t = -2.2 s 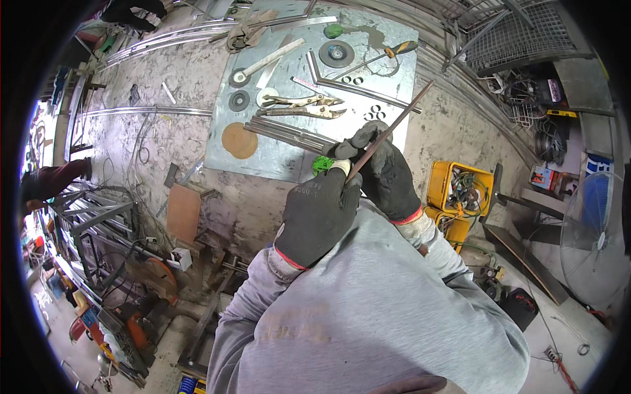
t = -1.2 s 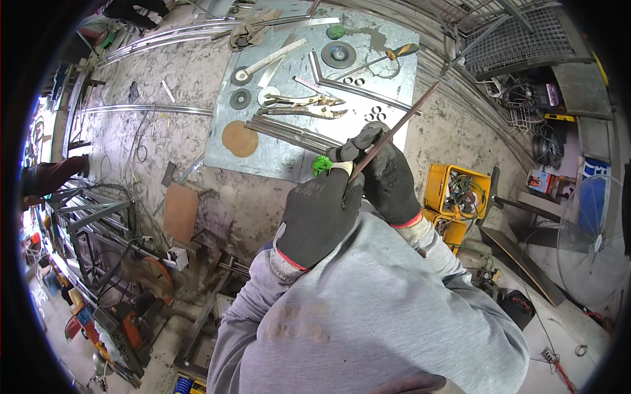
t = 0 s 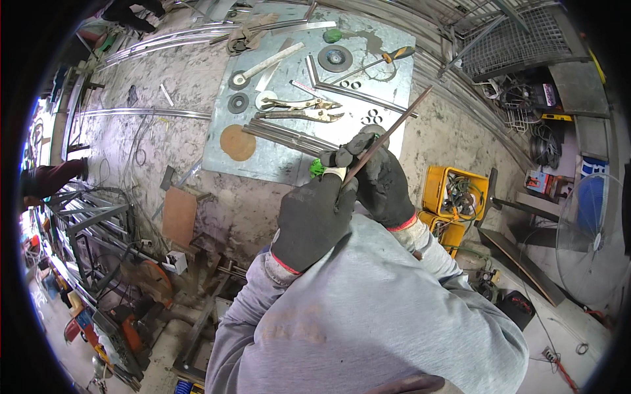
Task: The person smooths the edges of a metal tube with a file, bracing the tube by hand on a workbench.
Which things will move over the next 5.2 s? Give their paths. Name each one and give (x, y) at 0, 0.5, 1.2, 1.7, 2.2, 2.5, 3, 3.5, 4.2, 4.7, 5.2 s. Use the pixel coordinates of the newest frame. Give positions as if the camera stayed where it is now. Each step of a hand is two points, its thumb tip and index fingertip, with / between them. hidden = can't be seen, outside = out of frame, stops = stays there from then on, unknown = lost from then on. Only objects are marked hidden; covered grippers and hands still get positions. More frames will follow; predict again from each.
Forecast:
long metal file with yellow handle: (378, 145) (287, 111) (330, 124) (324, 125) (324, 122) (326, 121) (332, 117) (342, 122) (343, 123) (348, 124) (351, 122)
short metal tube ring: hidden (388, 138) (371, 143) (372, 144) (368, 147) (363, 145) (354, 144) hidden hidden hidden hidden
left hand: (352, 188)/(342, 181) (291, 169)/(309, 169) (313, 167)/(321, 168) (322, 174)/(326, 169) (321, 173)/(324, 170) (325, 174)/(326, 171) (320, 166)/(330, 160) (325, 169)/(331, 167) (325, 171)/(331, 167) (328, 170)/(330, 179) (332, 171)/(330, 174)
right hand: (358, 166)/(348, 149) (403, 145)/(374, 130) (381, 147)/(358, 130) (390, 150)/(360, 132) (370, 156)/(354, 134) (364, 155)/(351, 134) (366, 145)/(343, 138) (352, 156)/(338, 142) (352, 163)/(343, 141) (347, 158)/(340, 144) (349, 157)/(344, 139)

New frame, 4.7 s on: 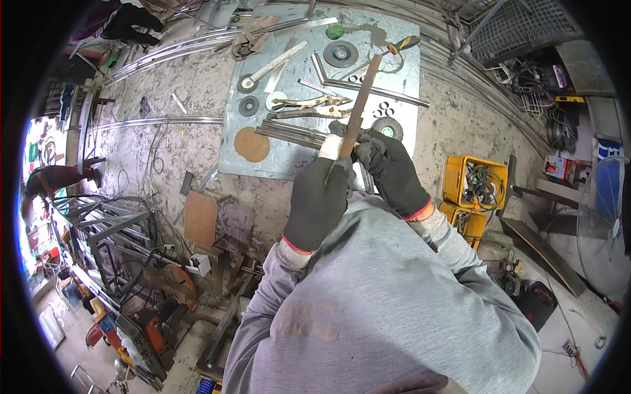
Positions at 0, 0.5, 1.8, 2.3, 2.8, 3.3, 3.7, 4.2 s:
long metal file with yellow handle: (356, 118) (359, 116) (347, 112) (357, 120) (364, 121) (366, 117) (369, 118) (369, 113)
right hand: (358, 152)/(351, 139) (360, 151)/(354, 134) (370, 141)/(354, 131) (364, 148)/(356, 133) (366, 152)/(361, 132) (365, 149)/(360, 132) (366, 151)/(359, 134) (368, 147)/(363, 130)

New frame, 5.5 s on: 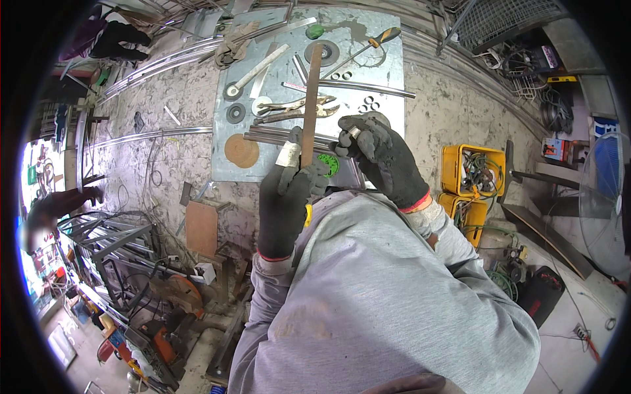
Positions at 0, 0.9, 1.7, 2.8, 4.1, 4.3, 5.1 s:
long metal file with yellow handle: (310, 118) (345, 119) (344, 123) (326, 158) (351, 141) (347, 144) (351, 162)
short metal tube ring: (354, 132) hidden hidden (377, 115) hidden hidden (389, 103)
left hand: (304, 172)/(314, 170) (326, 172)/(322, 179) (327, 173)/(323, 178) (315, 198)/(310, 182) (339, 180)/(338, 177) (336, 182)/(333, 172) (331, 203)/(331, 206)
right hand: (366, 135)/(340, 126) (347, 141)/(339, 131) (343, 147)/(334, 140) (398, 125)/(364, 108) (366, 131)/(347, 126) (360, 134)/(343, 127) (401, 103)/(381, 95)

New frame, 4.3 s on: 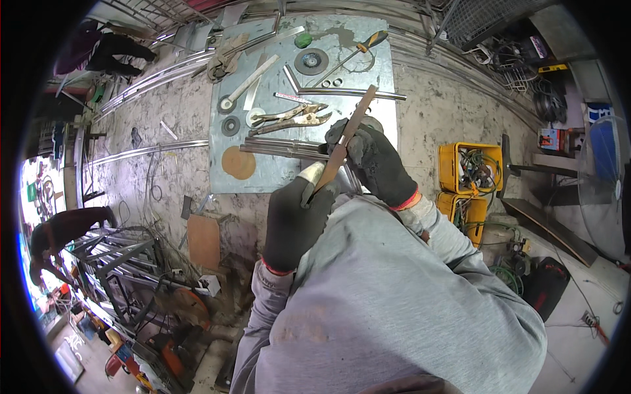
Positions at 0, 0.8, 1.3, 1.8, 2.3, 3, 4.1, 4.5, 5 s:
long metal file with yellow handle: (341, 150) (346, 168) (318, 162) (319, 159) (297, 149) (252, 150) (271, 145) (278, 145) (286, 145)
short metal tube ring: hidden (379, 107) (374, 101) (370, 101) (368, 116) (394, 133) (338, 103) stops
left hand: (331, 188)/(329, 178) (328, 209)/(328, 212) (309, 206)/(319, 197) (312, 201)/(321, 189) (291, 189)/(300, 175) (268, 166)/(271, 163) (284, 161)/(284, 163) (289, 162)/(288, 168) (296, 163)/(294, 168)
right hand: (352, 140)/(336, 133) (391, 106)/(371, 100) (383, 98)/(374, 97) (380, 102)/(368, 102) (366, 123)/(361, 102) (390, 138)/(390, 123) (367, 113)/(367, 97) (360, 120)/(361, 110) (371, 105)/(368, 99)

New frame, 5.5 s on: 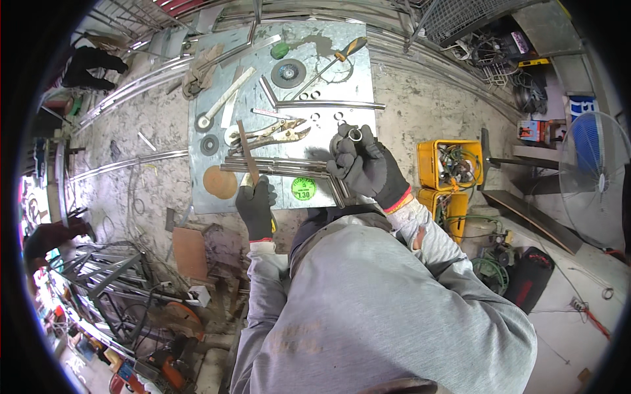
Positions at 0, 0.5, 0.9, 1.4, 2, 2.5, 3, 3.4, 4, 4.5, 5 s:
long metal file with yellow handle: (249, 161) (304, 188) (336, 183) (336, 180) (336, 169) (339, 169) (318, 152) (334, 162) (339, 161) (338, 168) (335, 169)
short metal tube ring: (355, 135) (359, 134) (373, 141) (375, 134) (362, 141) (353, 150) (344, 160) (351, 152) hidden hidden hidden
left hand: (262, 180)/(262, 184) (298, 216)/(293, 205) (328, 215)/(323, 203) (334, 215)/(329, 209) (331, 204)/(332, 206) (335, 203)/(328, 202) (324, 206)/(325, 201) (333, 201)/(329, 203) (339, 195)/(330, 184) (336, 198)/(330, 202) (331, 200)/(329, 204)
right hand: (369, 128)/(344, 129) (382, 127)/(347, 124) (382, 151)/(350, 135) (385, 141)/(352, 129) (377, 148)/(345, 130) (378, 146)/(344, 143) (357, 161)/(332, 153) (362, 157)/(336, 145) (342, 162)/(328, 157) (353, 148)/(334, 144) (351, 146)/(332, 141)

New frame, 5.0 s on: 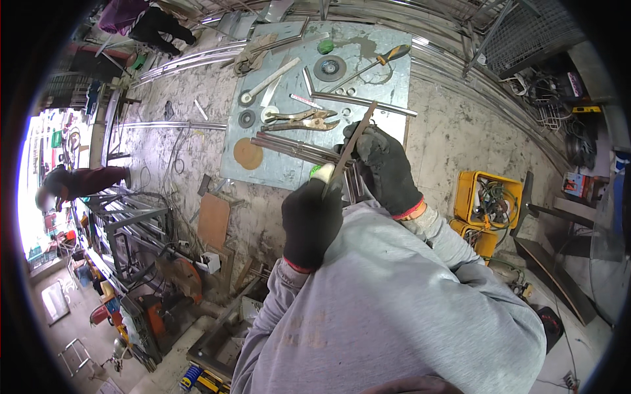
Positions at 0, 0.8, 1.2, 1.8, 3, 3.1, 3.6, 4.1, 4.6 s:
short metal tube ring: hidden hidden (386, 130) hidden (369, 133) (369, 135) hidden hidden hidden
left hand: (335, 187)/(331, 190) (342, 185)/(332, 198) (328, 198)/(329, 193) (341, 198)/(338, 190) (332, 197)/(331, 192) (334, 198)/(334, 193) (340, 186)/(335, 170) (339, 190)/(331, 201) (340, 186)/(333, 192)
right hand: (365, 139)/(352, 134) (364, 140)/(355, 134) (395, 135)/(370, 123) (377, 141)/(359, 134) (372, 142)/(356, 130) (373, 144)/(355, 132) (370, 147)/(351, 131) (375, 133)/(356, 132) (371, 138)/(352, 133)

